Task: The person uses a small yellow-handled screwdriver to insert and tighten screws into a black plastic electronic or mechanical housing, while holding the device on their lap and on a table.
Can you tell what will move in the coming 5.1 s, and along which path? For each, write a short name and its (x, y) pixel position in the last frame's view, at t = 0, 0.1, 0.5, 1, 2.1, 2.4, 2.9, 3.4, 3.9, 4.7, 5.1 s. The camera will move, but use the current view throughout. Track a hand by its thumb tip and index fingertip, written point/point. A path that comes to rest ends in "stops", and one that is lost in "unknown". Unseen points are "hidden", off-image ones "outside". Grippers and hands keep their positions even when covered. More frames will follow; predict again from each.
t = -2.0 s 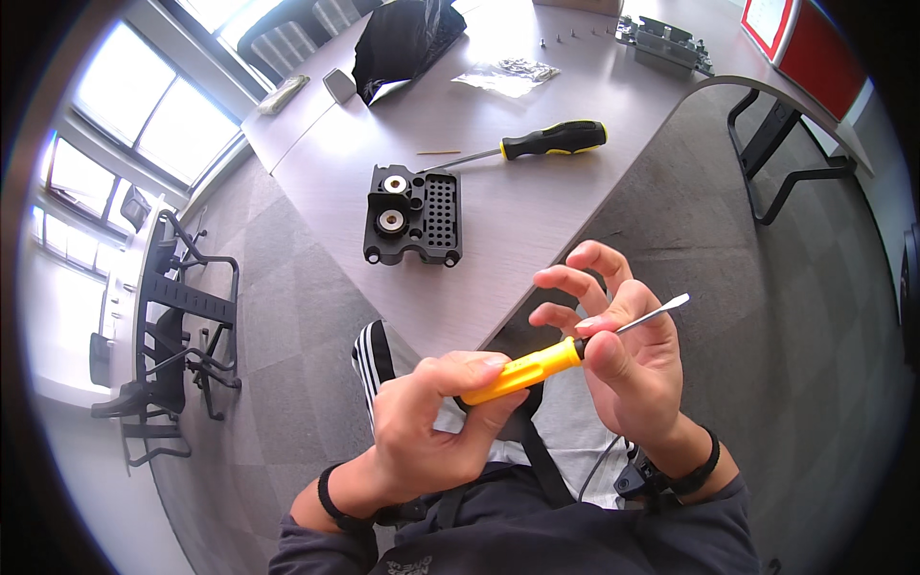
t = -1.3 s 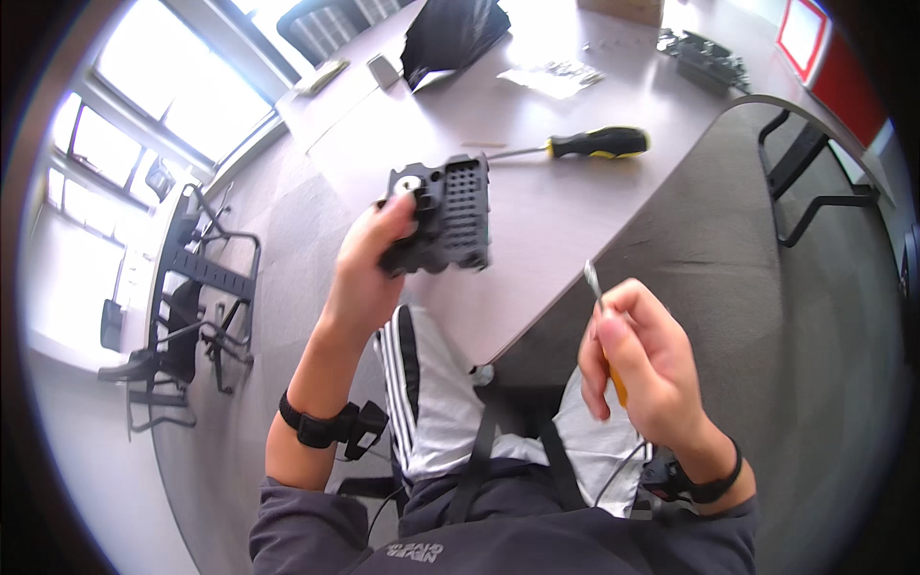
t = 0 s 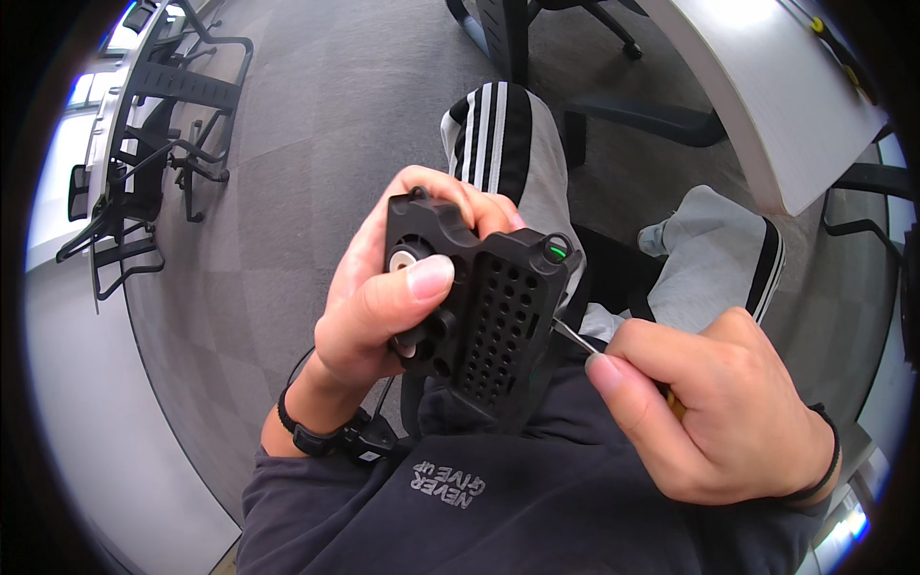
small yellow-handled screwdriver: (670, 398) (671, 391) (631, 348) hidden hidden (616, 346) hidden hidden hidden hidden (647, 368)
black plastic housing with green seal: (477, 305) (488, 301) (543, 308) (543, 322) (552, 330) (550, 309) (543, 301) (554, 310) (555, 324) (541, 299) (517, 306)
left hand: (435, 269)/(475, 208) (456, 289)/(468, 208) (530, 309)/(516, 245) (540, 314)/(525, 275) (555, 334)/(541, 290) (553, 312)/(537, 267) (543, 292)/(523, 248) (551, 306)/(532, 265) (560, 317)/(542, 274) (557, 284)/(543, 259) (464, 214)/(512, 232)
right hand: (617, 376)/(650, 405) (621, 371)/(653, 399) (611, 346)/(634, 357) (604, 361)/(625, 372) (601, 381)/(615, 382) (602, 363)/(615, 367) (606, 314)/(616, 328) (617, 335)/(615, 337) (612, 354)/(623, 361) (612, 334)/(622, 349) (646, 359)/(628, 374)

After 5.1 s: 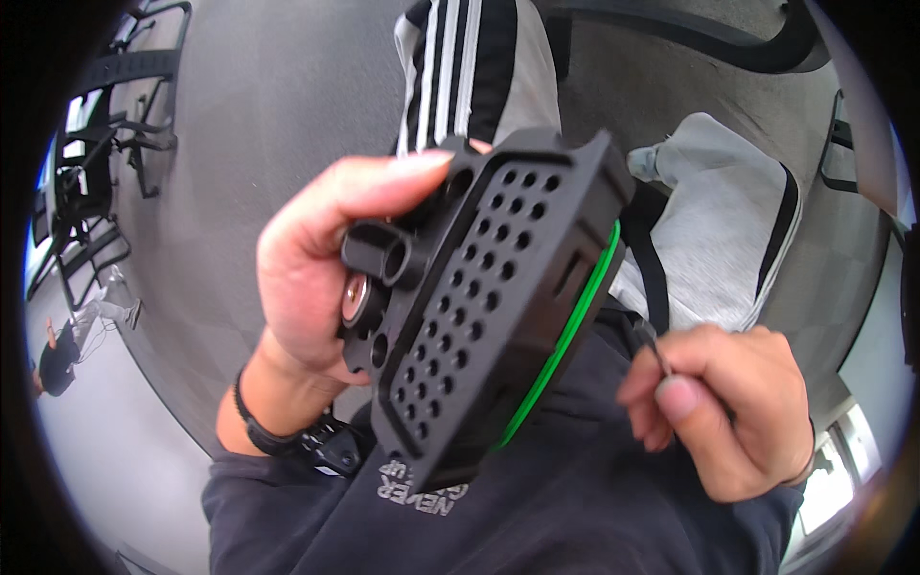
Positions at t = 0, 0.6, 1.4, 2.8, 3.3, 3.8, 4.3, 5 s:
small yellow-handled screwdriver: (676, 382) (672, 441) (672, 374) hidden (623, 339) (626, 338) (630, 337) (724, 356)
black plastic housing with green seal: (482, 302) (476, 297) (500, 265) (528, 286) (499, 247) (480, 218) (507, 227) (480, 247)
left hand: (389, 147)/(471, 167) (397, 170)/(481, 175) (498, 248)/(474, 162) (545, 269)/(513, 205) (549, 246)/(515, 179) (583, 195)/(525, 143) (500, 143)/(507, 153) (415, 132)/(519, 147)
right hand: (677, 374)/(648, 384) (635, 429)/(602, 421) (623, 358)/(610, 361) (611, 376)/(593, 370) (605, 348)/(586, 343) (607, 342)/(586, 342) (618, 358)/(582, 333) (744, 556)/(746, 277)

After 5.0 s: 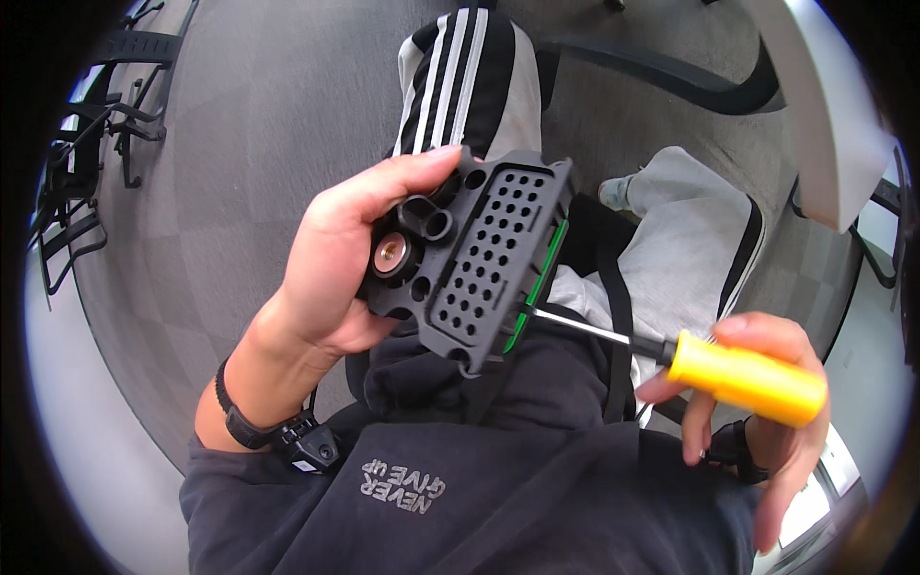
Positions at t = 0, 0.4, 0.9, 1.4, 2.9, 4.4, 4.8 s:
small yellow-handled screwdriver: (690, 359) (643, 64) (643, 64) (643, 64) (837, 331) hidden hidden
black plastic housing with green seal: (471, 259) (520, 332) (460, 275) (760, 282) (867, 314) hidden hidden
left hand: (423, 148)/(514, 171) (505, 204)/(558, 239) (469, 112)/(523, 176) (778, 251)/(756, 243) (851, 351)/(853, 329) unknown
right hand: (723, 545)/(709, 290) (651, 446)/(736, 236) (728, 209)/(719, 195) (788, 310)/(770, 258) (873, 352)/(877, 304) unknown

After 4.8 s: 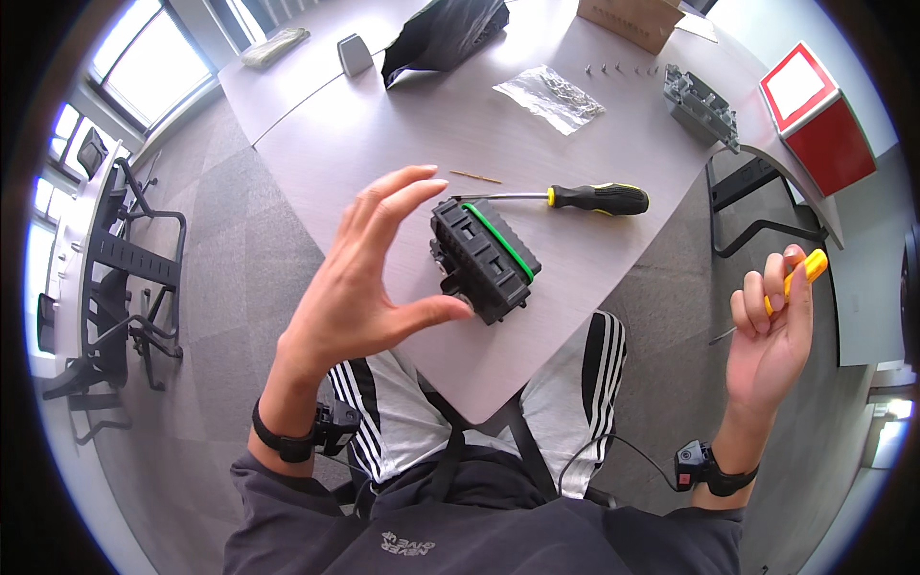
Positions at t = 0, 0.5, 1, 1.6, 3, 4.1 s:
small yellow-handled screwdriver: (776, 299) (763, 291) (774, 320) (603, 116) (617, 122) (663, 26)
large black and yellow screwdriver: (565, 197) (565, 197) (568, 169) (390, 173) (400, 293) hidden
left hand: (470, 303)/(439, 189) (522, 269)/(468, 202) (574, 176)/(577, 160) (243, 104)/(449, 54) (264, 21)/(451, 72) unknown
right hand: (811, 274)/(786, 267) (815, 264)/(777, 234) (830, 294)/(801, 284) (672, 29)/(609, 48) (660, 93)/(578, 93) (605, 55)/(583, 91)

